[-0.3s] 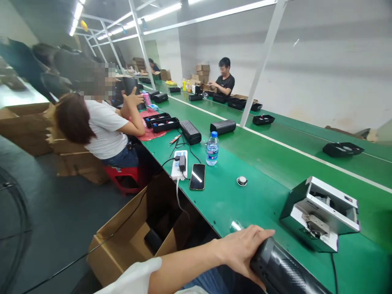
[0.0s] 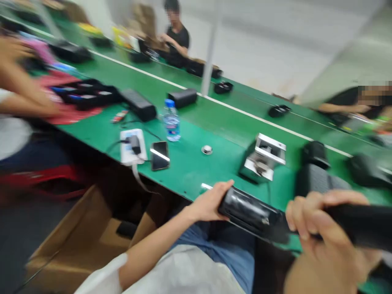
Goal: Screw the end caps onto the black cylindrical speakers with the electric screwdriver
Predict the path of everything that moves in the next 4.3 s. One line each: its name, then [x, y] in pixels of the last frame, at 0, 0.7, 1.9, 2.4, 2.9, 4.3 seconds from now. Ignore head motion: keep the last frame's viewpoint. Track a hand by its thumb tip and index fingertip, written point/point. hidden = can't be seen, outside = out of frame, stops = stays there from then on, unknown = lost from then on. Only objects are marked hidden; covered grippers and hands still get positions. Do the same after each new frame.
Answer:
black corded electric screwdriver: hidden [346, 140] outside outside [346, 239] [335, 131]
black cylindrical speaker: [252, 215] [252, 213] [251, 212] [244, 208] [238, 204] [249, 211]
left hand: [230, 225]/[234, 183] [226, 216]/[234, 180] [231, 217]/[232, 179] [326, 272]/[327, 209] [232, 211]/[234, 180] [228, 214]/[232, 180]

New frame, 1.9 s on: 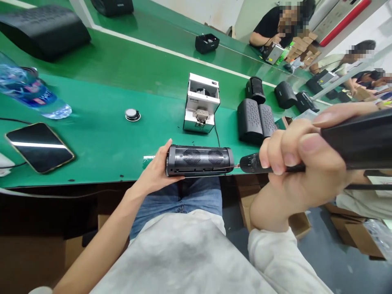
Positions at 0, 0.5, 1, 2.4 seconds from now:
black corded electric screwdriver: [343, 147] [279, 147] [257, 147] [245, 37]
black cylindrical speaker: [200, 161] [193, 160] [188, 159] [198, 161]
left hand: [184, 174]/[171, 139] [253, 173]/[251, 131] [183, 168]/[175, 139] [181, 173]/[172, 140]

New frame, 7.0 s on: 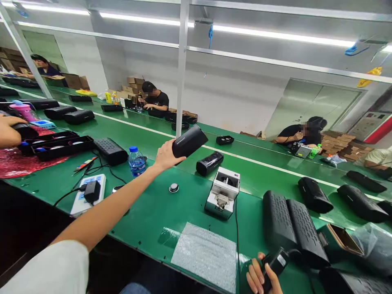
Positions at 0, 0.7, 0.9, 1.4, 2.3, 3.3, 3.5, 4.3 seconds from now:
black corded electric screwdriver: [274, 268] outside [267, 285] outside [247, 163] [209, 169] [204, 176] [208, 177]
black cylindrical speaker: [190, 141] [220, 246] [218, 253] [222, 239] [213, 254] [210, 252] [205, 249] [208, 251]
left hand: [184, 157]/[176, 141] [198, 252]/[214, 224] [195, 258]/[212, 229] [200, 238]/[218, 220] [189, 272]/[197, 217] [190, 273]/[197, 218] [190, 270]/[199, 222] [191, 266]/[198, 221]
right hand: [265, 260]/[259, 261] outside/[275, 286] [243, 273]/[256, 270] outside/[312, 292] [232, 160]/[237, 163] [197, 170]/[202, 168] [189, 178]/[196, 179] [189, 179]/[199, 175]

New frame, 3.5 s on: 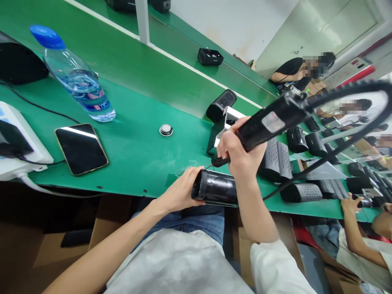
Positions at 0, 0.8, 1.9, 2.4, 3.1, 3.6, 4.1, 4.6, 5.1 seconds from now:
black corded electric screwdriver: [260, 128] [280, 132] [309, 107] [319, 115] [284, 140] [283, 144] [353, 123] [304, 112] [374, 150]
black cylindrical speaker: [216, 188] [219, 189] [223, 190] [224, 189] [221, 189] [221, 188] [224, 189] stops
right hand: [227, 128]/[237, 129] [243, 134]/[253, 126] [295, 95]/[287, 105] [286, 105]/[290, 114] [245, 139]/[254, 142] [242, 145]/[249, 150] [315, 103]/[320, 117] [283, 102]/[285, 110] [325, 137]/[342, 139]

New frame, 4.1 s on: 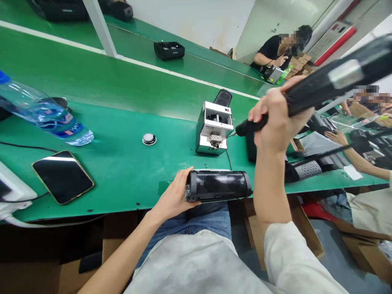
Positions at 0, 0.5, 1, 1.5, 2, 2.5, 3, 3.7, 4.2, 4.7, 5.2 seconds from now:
black corded electric screwdriver: [309, 92] [269, 92] [337, 115] [327, 124] [330, 114] [339, 83] [279, 81] [323, 113] [298, 137] [297, 140] [335, 113]
right hand: [269, 80]/[280, 94] [245, 86]/[252, 94] [290, 113]/[307, 111] [287, 122]/[301, 120] [349, 88]/[355, 92] [311, 66]/[324, 64] [250, 82]/[253, 87] [293, 105]/[303, 109] [266, 136]/[278, 135] [263, 142]/[274, 141] [292, 99]/[308, 103]

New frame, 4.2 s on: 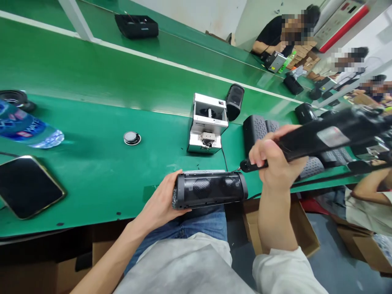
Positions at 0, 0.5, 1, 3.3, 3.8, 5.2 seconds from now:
black corded electric screwdriver: [306, 140] [305, 144] [377, 108] [312, 143] [306, 76] hidden
black cylindrical speaker: [210, 189] [210, 188] [208, 190] [200, 188] [207, 191] [203, 194]
left hand: [188, 205]/[184, 172] [188, 205]/[184, 171] [184, 204]/[180, 169] [188, 197]/[179, 167] [185, 204]/[180, 171] [192, 212]/[176, 170]
right hand: [264, 138]/[279, 136] [260, 145]/[274, 143] [305, 86]/[329, 92] [287, 136]/[284, 140] [256, 70]/[265, 81] unknown

